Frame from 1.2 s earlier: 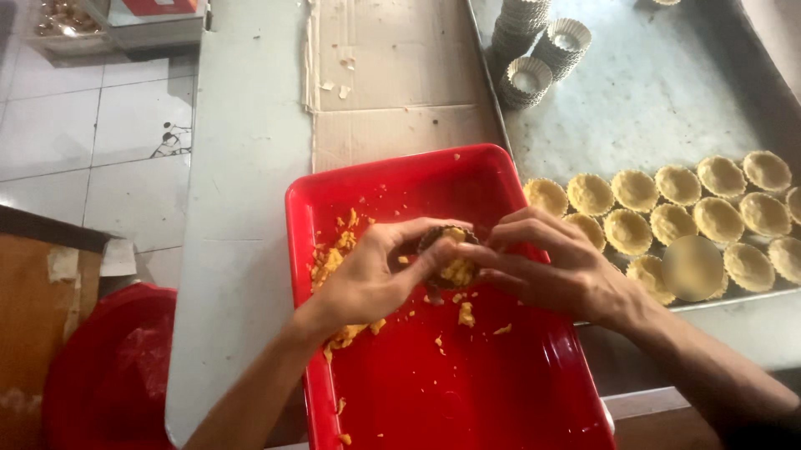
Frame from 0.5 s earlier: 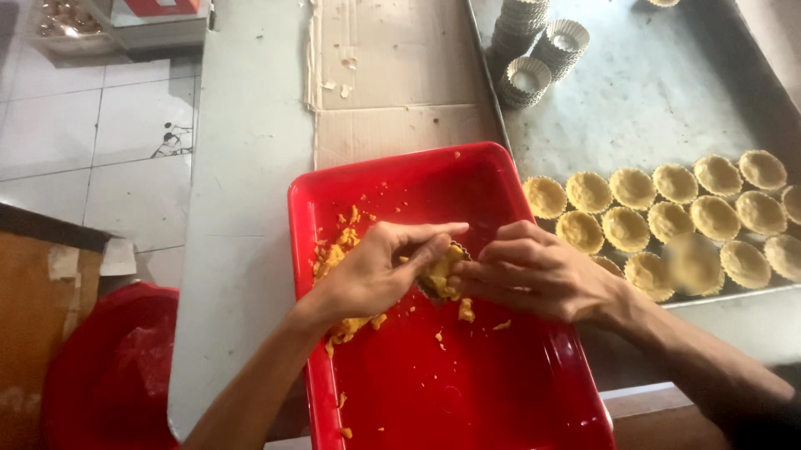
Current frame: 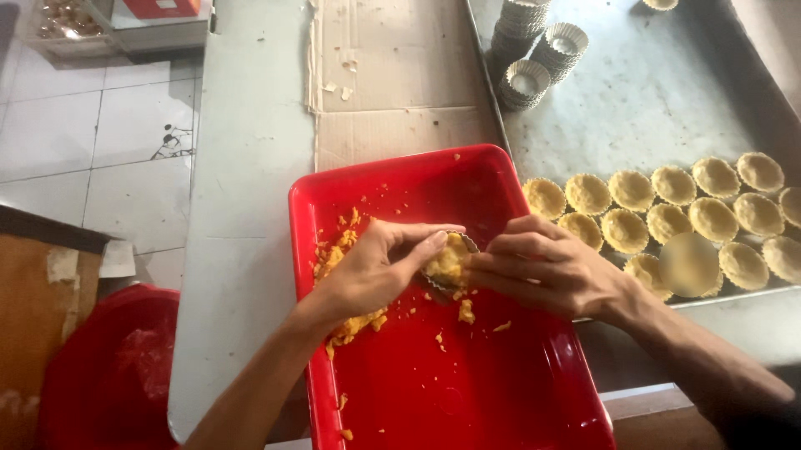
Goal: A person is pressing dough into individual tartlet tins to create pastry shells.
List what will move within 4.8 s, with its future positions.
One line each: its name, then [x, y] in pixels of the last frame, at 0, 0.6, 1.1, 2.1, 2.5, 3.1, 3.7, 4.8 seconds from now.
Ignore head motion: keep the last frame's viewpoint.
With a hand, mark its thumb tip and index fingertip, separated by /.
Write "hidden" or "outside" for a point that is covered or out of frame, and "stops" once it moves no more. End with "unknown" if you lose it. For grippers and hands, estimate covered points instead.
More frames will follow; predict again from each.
fluted metal tartlet tin with dough: [449, 260] [445, 242] [451, 239] [466, 229] [480, 226] [473, 237] [469, 241] [470, 251]
left hand: [442, 240]/[460, 230] [438, 220]/[456, 206] [438, 228]/[454, 208] [455, 234]/[465, 199] [485, 280]/[477, 208] [464, 262]/[474, 264] [461, 264]/[467, 267] [462, 267]/[474, 259]
right hand: [486, 277]/[471, 279] [484, 261]/[479, 259] [482, 276]/[474, 256] [503, 257]/[479, 251] [503, 266]/[497, 247] [498, 259]/[491, 257] [500, 274]/[489, 264] [503, 276]/[490, 264]

